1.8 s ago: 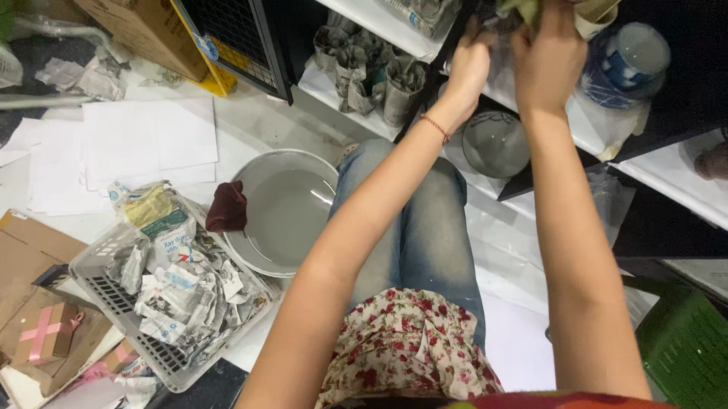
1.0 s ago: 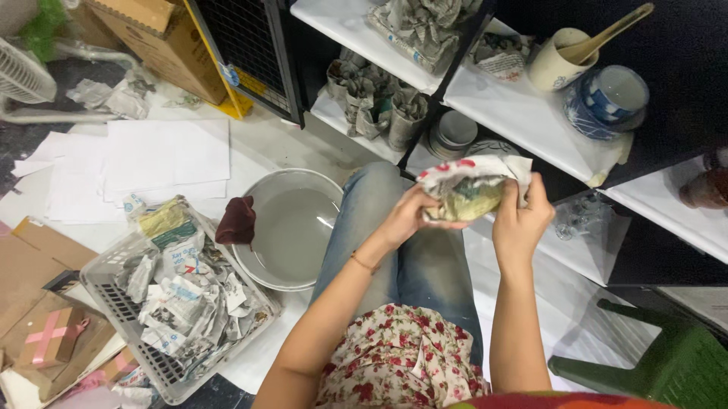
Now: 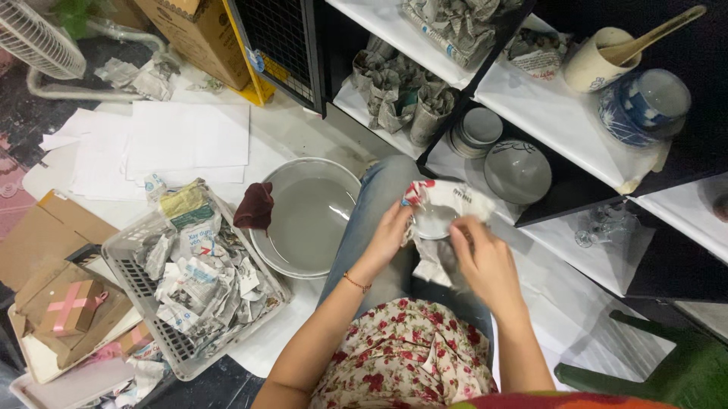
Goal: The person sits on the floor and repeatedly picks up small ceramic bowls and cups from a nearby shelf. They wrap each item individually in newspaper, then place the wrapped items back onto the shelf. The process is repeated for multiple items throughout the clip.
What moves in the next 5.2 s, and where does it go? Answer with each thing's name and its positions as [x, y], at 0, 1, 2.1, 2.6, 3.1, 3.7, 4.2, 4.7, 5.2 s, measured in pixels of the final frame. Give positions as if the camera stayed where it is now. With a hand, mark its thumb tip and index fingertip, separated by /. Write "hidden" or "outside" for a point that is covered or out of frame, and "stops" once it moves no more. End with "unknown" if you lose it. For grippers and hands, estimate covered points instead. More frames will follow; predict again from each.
newspaper sheet with yellow-green patch: [450, 218] [460, 205] [464, 171] [401, 221] [399, 240] [406, 141] [427, 170] [351, 246] [250, 302]
small round ceramic dish: [433, 222] [492, 135] [476, 114] stops
left hand: [410, 208]/[421, 200] [470, 161]/[468, 163] [478, 137]/[463, 124] [388, 220]/[386, 181] [354, 230]/[360, 230] [388, 136]/[379, 100] [405, 188]/[413, 144] [347, 226]/[360, 210] [248, 285]/[265, 275]
right hand: [456, 234]/[456, 231] [490, 155]/[483, 154] [507, 161]/[507, 160] [416, 228]/[412, 216] [459, 249]/[439, 244] [441, 146]/[452, 136] [442, 155]/[441, 125] [369, 277]/[349, 263] [279, 319]/[255, 311]

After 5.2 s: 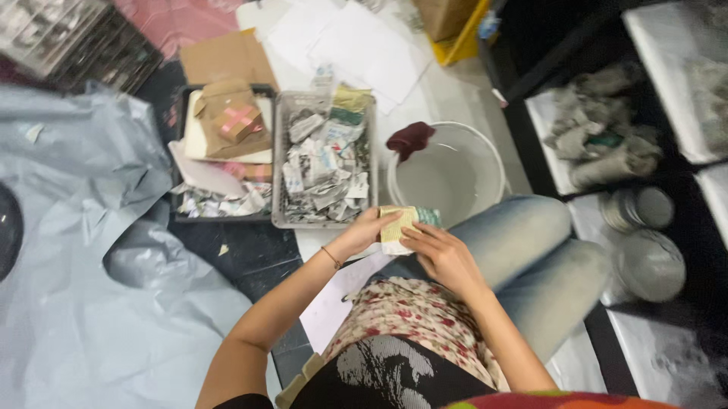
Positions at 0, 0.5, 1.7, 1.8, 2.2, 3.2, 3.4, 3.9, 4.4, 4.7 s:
newspaper sheet with yellow-green patch: [404, 226] [354, 213] [320, 178] stops
newspaper sheet with red and blue lettering: outside outside outside outside outside outside outside [695, 256] [589, 263] [588, 269]
left hand: [398, 210]/[409, 211] [338, 193]/[341, 191] [430, 187]/[432, 171] [479, 181]/[486, 169] [656, 196]/[674, 182] outside outside [682, 240]/[683, 222] [577, 258]/[591, 252] [560, 244]/[569, 249]
right hand: [420, 255]/[409, 237] [365, 194]/[371, 202] [447, 182]/[442, 182] [493, 187]/[488, 186] [648, 195]/[648, 190] outside outside outside [624, 279]/[634, 275] [661, 320]/[697, 325]

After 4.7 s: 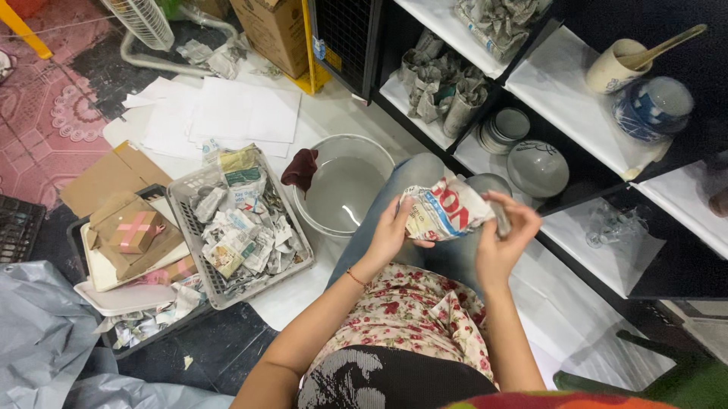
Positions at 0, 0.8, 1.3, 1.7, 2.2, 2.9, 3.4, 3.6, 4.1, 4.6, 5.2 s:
newspaper sheet with red and blue lettering: [446, 209] [439, 212] [425, 183] [458, 202] [471, 179] [422, 147] [405, 175] [394, 195] [399, 196] [400, 214] [381, 200]
small round ceramic dish: hidden hidden [479, 187] [504, 146] [522, 118] [508, 129] stops
left hand: [408, 200]/[422, 200] [407, 198]/[421, 202] [427, 154]/[414, 169] [480, 163]/[480, 156] [483, 145]/[492, 122] [427, 166]/[427, 116] [361, 190]/[366, 158] [365, 213]/[375, 171] [365, 223]/[369, 184] [357, 192]/[351, 191] [388, 232]/[370, 203]
right hand: [492, 219]/[509, 209] [445, 237]/[452, 223] [497, 197]/[489, 209] [513, 160]/[506, 166] [526, 123]/[516, 137] [425, 180]/[438, 167] [430, 206]/[426, 204] [429, 217]/[426, 204] [437, 221]/[443, 190] [461, 200]/[465, 193] [389, 216]/[405, 197]

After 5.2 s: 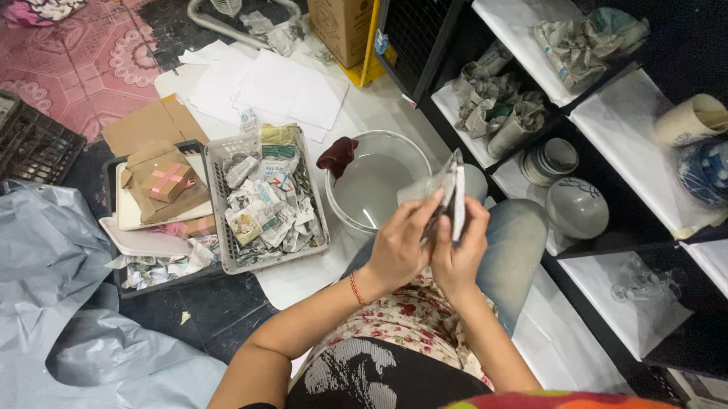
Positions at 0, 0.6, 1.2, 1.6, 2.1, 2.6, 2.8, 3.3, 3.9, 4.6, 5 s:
newspaper sheet with red and blue lettering: [446, 195] [332, 225] [285, 224] [267, 228] [273, 237] stops
newspaper sheet with blue headline: [569, 55] [569, 55] [569, 55] [569, 55] [569, 55] [569, 55] [570, 32] [547, 64] [453, 167] [446, 200] [452, 212]
green divided ceramic dish: hidden hidden hidden hidden hidden hidden hidden hidden hidden [456, 224] [451, 243]
left hand: [438, 230]/[433, 196] [320, 197]/[318, 193] [272, 222]/[264, 220] [278, 238]/[274, 225] [324, 202]/[318, 183] [478, 103]/[489, 65] [524, 84]/[538, 46] [537, 80]/[535, 76] [429, 156]/[440, 150] [412, 176]/[430, 178] [428, 181]/[436, 185]
right hand: [443, 215]/[462, 198] [335, 214]/[336, 206] [297, 207]/[297, 200] [311, 242]/[308, 234] [315, 200]/[314, 191] [482, 92]/[488, 84] [545, 66]/[570, 35] [543, 83]/[551, 73] [454, 175]/[458, 170] [472, 217]/[463, 220] [462, 227]/[467, 224]

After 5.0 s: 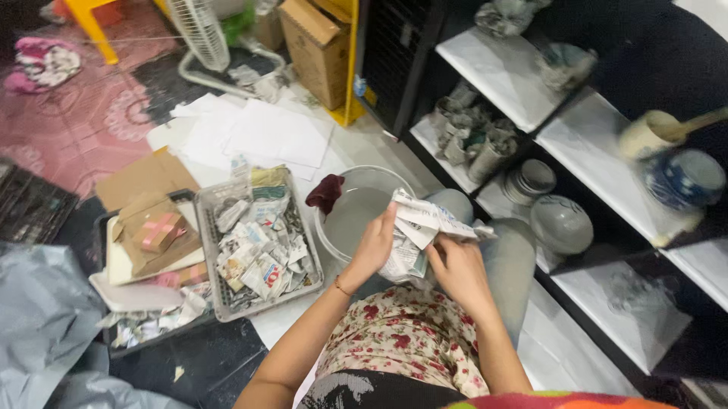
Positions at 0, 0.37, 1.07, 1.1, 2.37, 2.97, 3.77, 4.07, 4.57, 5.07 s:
newspaper sheet with blue headline: [423, 233] [473, 251] [537, 263] [536, 263] [544, 212] [554, 191] [544, 188] [537, 196] [520, 216] [555, 246]
green divided ceramic dish: [420, 262] [465, 281] [518, 294] [517, 294] [582, 147] [591, 122] [595, 114] stops
left hand: [391, 207]/[402, 209] [453, 218]/[453, 227] [515, 225]/[512, 230] [515, 224]/[512, 227] [564, 190]/[549, 162] [571, 167]/[563, 141] [568, 184]/[562, 139] [518, 176]/[532, 145] [475, 248]/[479, 199] [483, 280]/[518, 240]
right hand: [426, 247]/[432, 243] [480, 269]/[481, 269] [537, 283]/[536, 291] [537, 283]/[536, 291] [608, 153]/[595, 163] [584, 148]/[609, 148] [594, 135]/[614, 130] [573, 222]/[584, 198] [553, 256]/[577, 237] [534, 279]/[535, 258]

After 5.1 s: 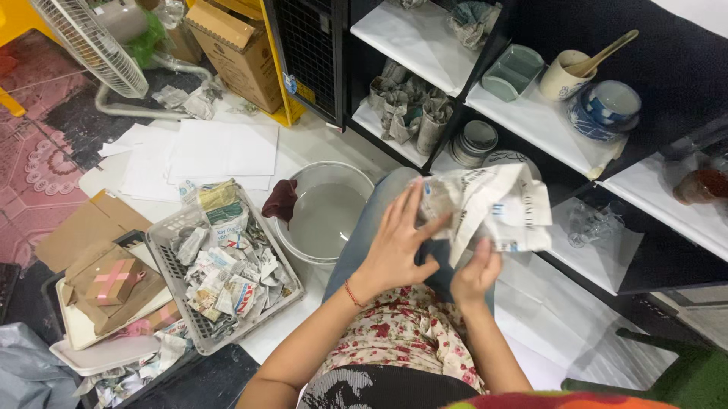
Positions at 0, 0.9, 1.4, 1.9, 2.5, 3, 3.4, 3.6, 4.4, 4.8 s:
newspaper sheet with blue headline: [487, 210] [461, 222] [451, 241] [418, 232] [403, 234] [402, 242] [411, 235] [395, 248] [388, 247] [383, 248]
left hand: [431, 258]/[450, 213] [411, 268]/[415, 201] [401, 292]/[422, 281] [398, 246]/[420, 207] [379, 220]/[405, 204] [387, 251]/[389, 177] [376, 246]/[387, 213] [376, 234]/[390, 230] [371, 243]/[380, 218] [364, 253]/[371, 241]
right hand: [481, 246]/[479, 225] [504, 208]/[502, 193] [488, 207]/[490, 187] [447, 258]/[472, 202] [415, 240]/[437, 231] [434, 231]/[445, 207] [451, 226]/[450, 213] [448, 240]/[433, 240] [412, 245]/[411, 229] [406, 240]/[400, 229]

